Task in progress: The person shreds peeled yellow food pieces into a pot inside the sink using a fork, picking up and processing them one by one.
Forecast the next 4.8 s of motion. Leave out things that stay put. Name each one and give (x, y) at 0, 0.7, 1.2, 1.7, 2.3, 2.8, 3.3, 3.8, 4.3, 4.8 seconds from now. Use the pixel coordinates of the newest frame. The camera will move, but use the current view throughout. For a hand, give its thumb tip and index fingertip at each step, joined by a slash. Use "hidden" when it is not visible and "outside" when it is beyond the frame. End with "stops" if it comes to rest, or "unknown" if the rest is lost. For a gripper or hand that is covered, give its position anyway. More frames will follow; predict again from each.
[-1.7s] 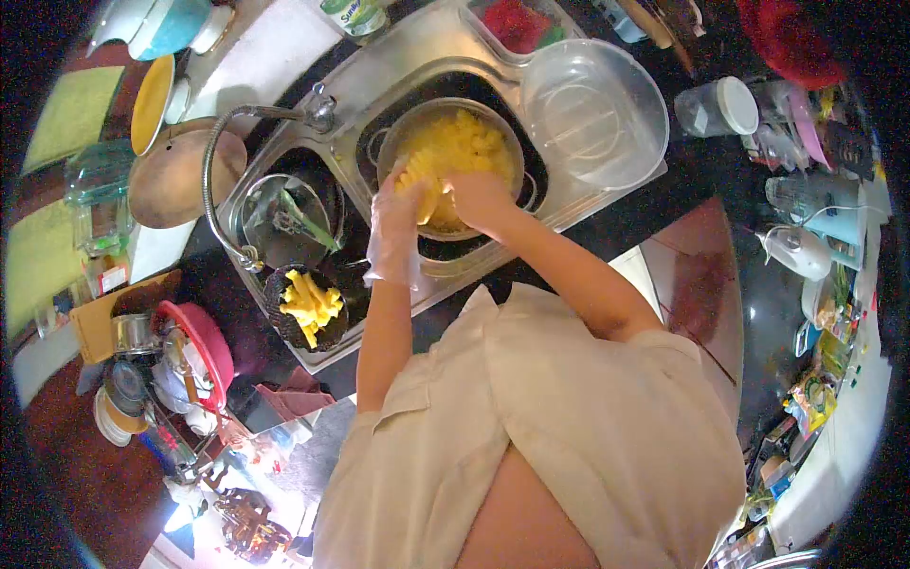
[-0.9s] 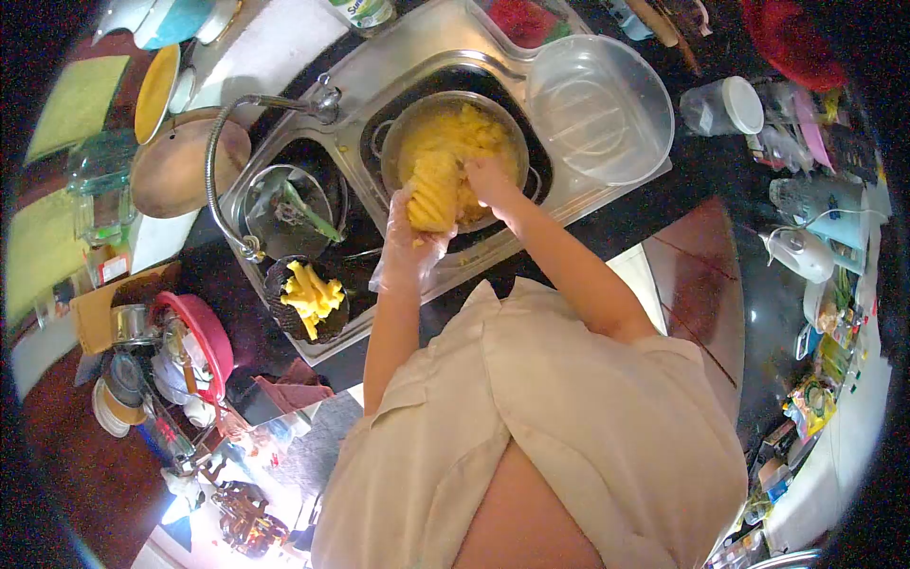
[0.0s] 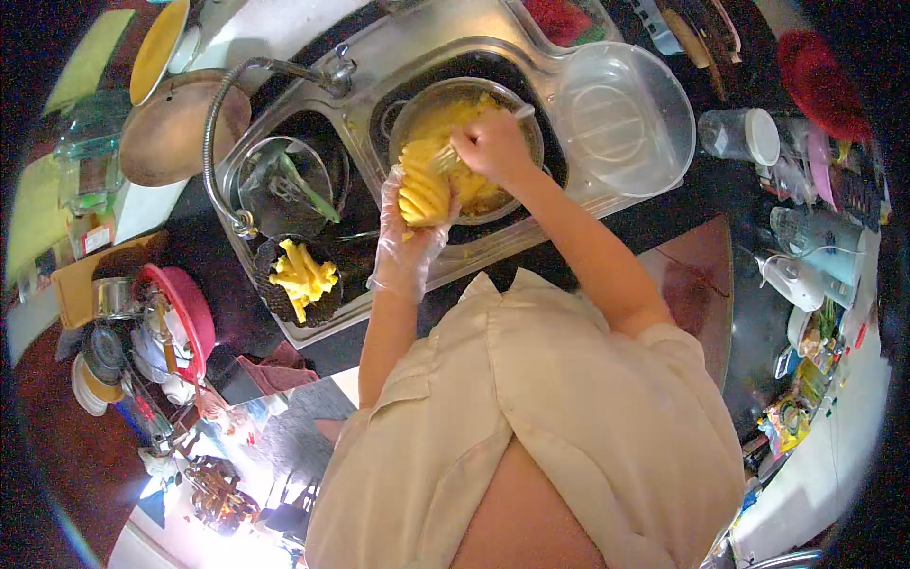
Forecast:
peeled yellow pineapple piece: (424, 185) (431, 204) (436, 202) (437, 205) (433, 201) (430, 191) (435, 205) (433, 198) (442, 211) (444, 202)
metal fork: (478, 138) (473, 109) (480, 108) (480, 102) (496, 104) (502, 120) (492, 121) (492, 108) (485, 113) (507, 96)
left hand: (396, 175)/(416, 164) (409, 183)/(431, 178) (414, 179)/(426, 179) (424, 177)/(435, 176) (416, 180)/(430, 179) (406, 170)/(435, 161) (404, 177)/(426, 170) (409, 175)/(421, 169) (412, 183)/(435, 173) (419, 182)/(439, 177)
right hand: (450, 132)/(470, 144) (427, 151)/(456, 154) (431, 161)/(454, 160) (428, 161)/(452, 158) (439, 149)/(460, 148) (439, 153)/(463, 156) (436, 169)/(460, 172) (437, 155)/(458, 156) (434, 160)/(453, 160) (449, 141)/(470, 144)

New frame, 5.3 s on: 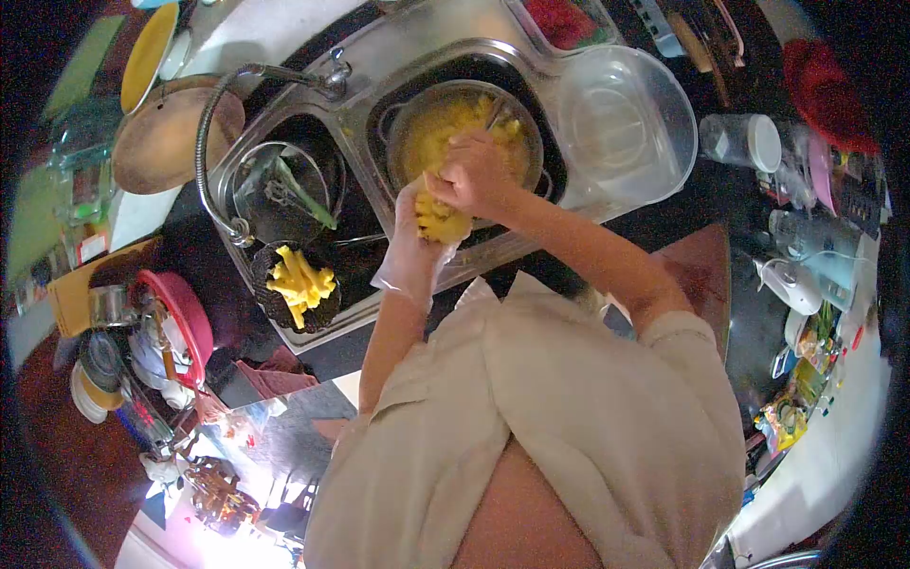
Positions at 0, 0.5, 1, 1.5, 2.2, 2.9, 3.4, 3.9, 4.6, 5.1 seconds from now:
peeled yellow pineapple piece: (441, 215) (436, 206) (440, 202) (439, 204) (438, 217) (435, 212) (434, 201) (435, 188) (438, 190) (429, 210)
metal fork: (491, 121) (511, 119) (521, 126) (526, 136) (489, 118) (493, 108) (525, 135) (487, 162) (499, 164) (509, 121)
left hand: (417, 184)/(435, 178) (414, 191)/(433, 181) (421, 196)/(438, 181) (471, 210)/(447, 185) (400, 191)/(421, 179) (416, 180)/(430, 186) (405, 178)/(436, 169) (403, 174)/(437, 157) (410, 170)/(436, 161) (397, 194)/(420, 183)
right hand: (433, 174)/(455, 174) (456, 163)/(475, 164) (448, 164)/(471, 169) (452, 159)/(469, 163) (425, 168)/(442, 169) (433, 151)/(447, 154) (460, 135)/(470, 142) (488, 164)/(492, 174) (503, 168)/(499, 177) (438, 168)/(461, 174)

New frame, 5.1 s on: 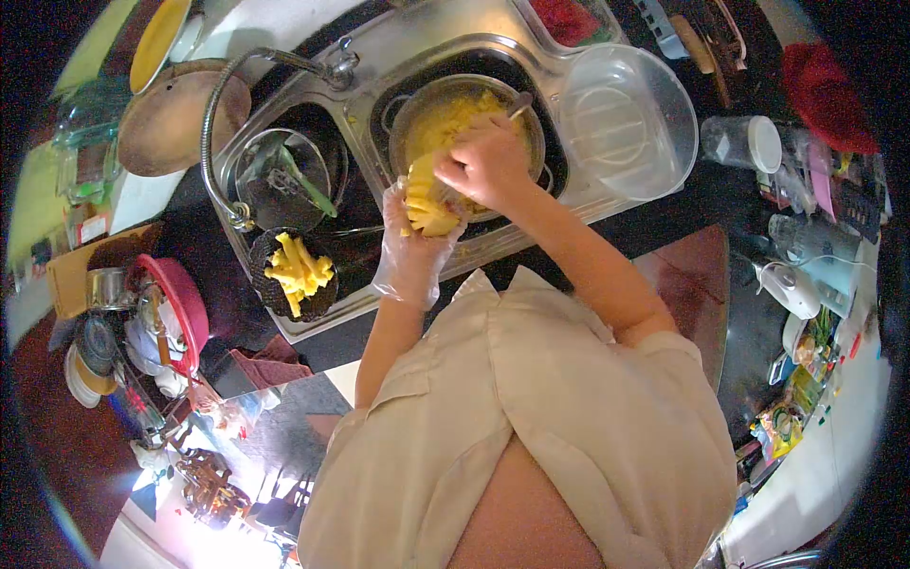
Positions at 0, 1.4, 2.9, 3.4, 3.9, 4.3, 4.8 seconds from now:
metal fork: (512, 112) (496, 113) (514, 99) (506, 98) (503, 112) (507, 134) (512, 115)
left hand: (399, 182)/(422, 172) (415, 192)/(431, 183) (428, 183)/(440, 177) (414, 176)/(432, 170) (412, 176)/(426, 169) (411, 176)/(432, 165) (417, 184)/(432, 174)
right hand: (440, 156)/(463, 164) (434, 163)/(456, 165) (446, 145)/(468, 149) (440, 143)/(459, 145) (440, 156)/(460, 160) (433, 157)/(452, 163) (441, 147)/(461, 155)

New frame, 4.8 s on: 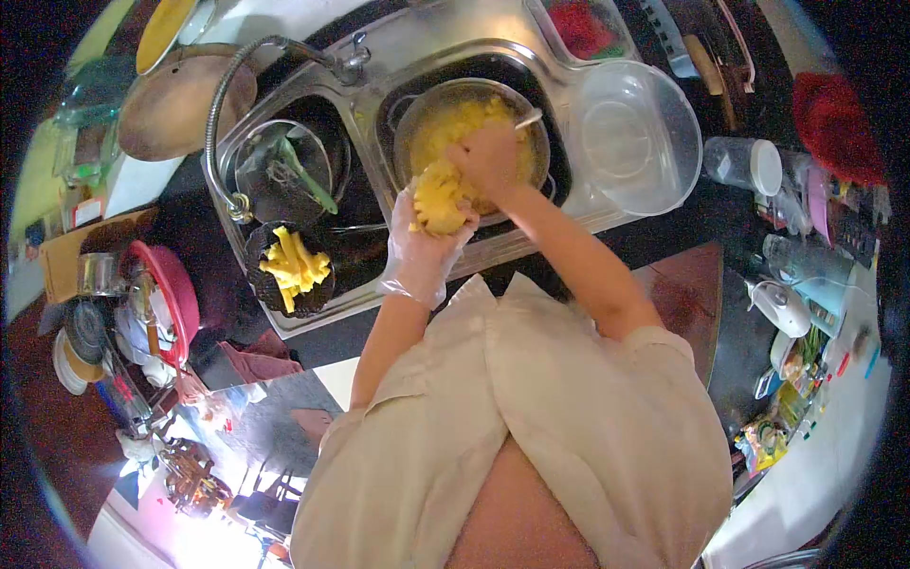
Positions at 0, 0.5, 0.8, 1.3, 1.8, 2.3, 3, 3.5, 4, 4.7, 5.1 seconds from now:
peeled yellow pineapple piece: (439, 198) (436, 211) (438, 209) (434, 201) (444, 183) (448, 170) (438, 196) (430, 195) (438, 200) (432, 190) (429, 196)
metal fork: (522, 124) (502, 116) (508, 113) (522, 93) (482, 174) (513, 189) (499, 156) (526, 109) (514, 111) (527, 113) (508, 127)
left hand: (425, 187)/(439, 178) (417, 179)/(434, 176) (421, 179)/(440, 177) (416, 181)/(436, 177) (421, 173)/(447, 161) (428, 145)/(451, 142) (414, 169)/(434, 167) (410, 170)/(430, 167) (420, 175)/(438, 175) (409, 162)/(428, 156) (408, 163)/(426, 160)
right hand: (449, 150)/(469, 159) (439, 160)/(458, 162) (442, 154)/(463, 156) (451, 130)/(474, 130) (482, 170)/(479, 192) (514, 191)/(508, 208) (462, 143)/(484, 163) (458, 147)/(484, 156) (446, 150)/(469, 156) (453, 145)/(476, 151) (439, 169)/(463, 176)

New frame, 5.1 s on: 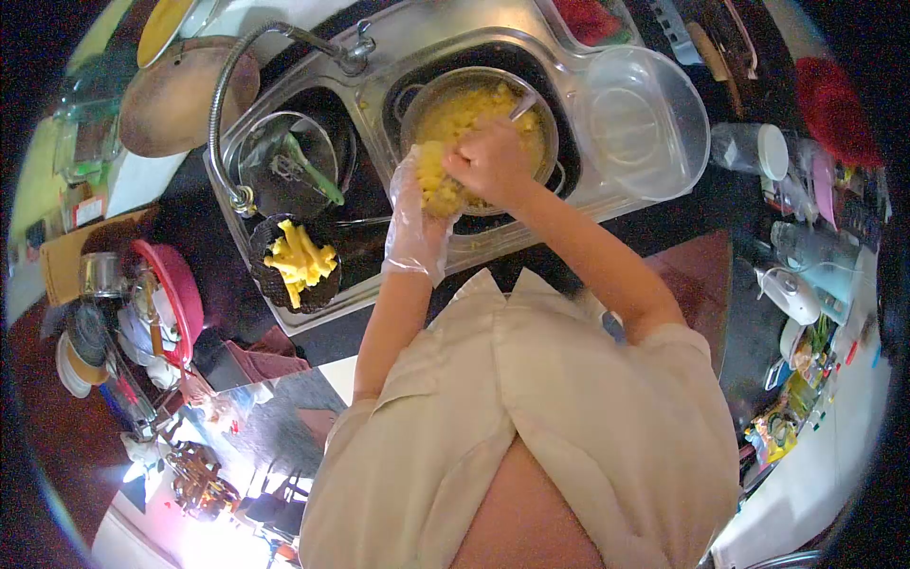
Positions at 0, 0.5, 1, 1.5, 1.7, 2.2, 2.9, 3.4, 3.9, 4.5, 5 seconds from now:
peeled yellow pineapple piece: (438, 182) (434, 181) (447, 187) (443, 194) (446, 194) (443, 188) (432, 179) (442, 160) (450, 175) stops
metal fork: (518, 111) (506, 108) (524, 87) (505, 95) (527, 88) (516, 100) (543, 109) (502, 161) (471, 168) (545, 209) (563, 179)
left hand: (416, 149)/(435, 146) (410, 155)/(431, 151) (424, 164)/(442, 162) (419, 164)/(442, 167) (422, 167)/(443, 171) (420, 162)/(441, 160) (402, 153)/(429, 150) (413, 141)/(442, 134) (427, 151)/(448, 146) stops
right hand: (448, 154)/(473, 162) (442, 150)/(461, 156) (456, 124)/(476, 128) (439, 147)/(459, 151) (467, 120)/(487, 126) (446, 157)/(469, 159) (459, 110)/(478, 120) (510, 182)/(509, 167) (484, 183)/(482, 168) (478, 169)/(478, 160) (496, 144)/(492, 139)

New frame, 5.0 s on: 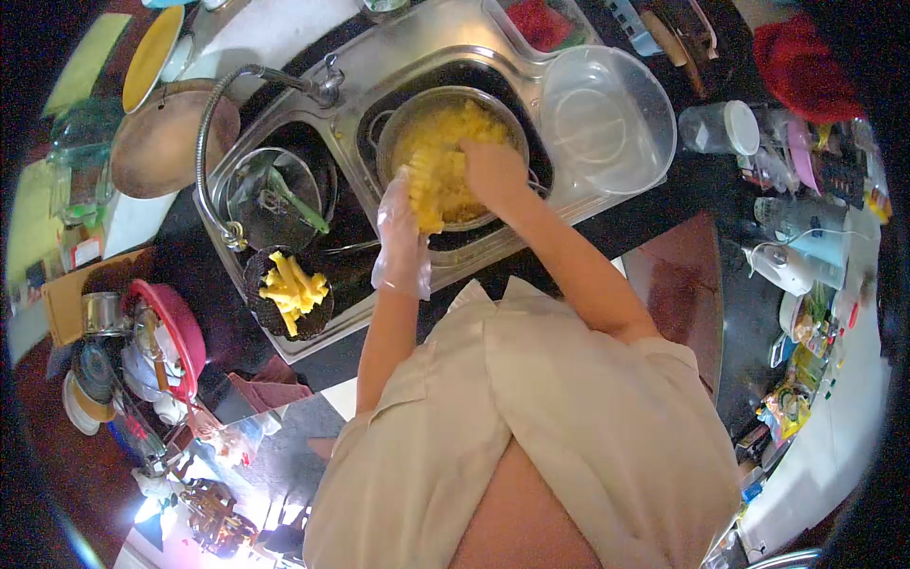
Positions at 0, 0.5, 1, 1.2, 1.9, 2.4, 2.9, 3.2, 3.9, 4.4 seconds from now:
peeled yellow pineapple piece: (427, 193) (423, 191) (425, 195) (424, 196) (428, 199) (430, 193) (437, 187) (438, 189) (426, 196) (415, 213)
metal fork: (533, 185) (527, 217) (477, 172) (465, 157) (455, 175) (524, 213) (461, 146) (461, 146) (477, 149) (481, 166)
left hand: (404, 177)/(421, 171) (397, 172)/(419, 167) (405, 183)/(422, 179) (405, 185)/(424, 185) (403, 183)/(422, 182) (407, 176)/(424, 174) (425, 192)/(439, 191) (428, 193)/(437, 188) (402, 182)/(422, 184) (395, 202)/(413, 195)
right hand: (465, 159)/(462, 155) (456, 196)/(454, 189) (486, 180)/(483, 172) (473, 166)/(471, 156) (470, 185)/(468, 181) (460, 178)/(455, 169) (464, 163)/(464, 161) (467, 162)/(461, 157) (482, 146)/(489, 157) (455, 167)/(465, 173)

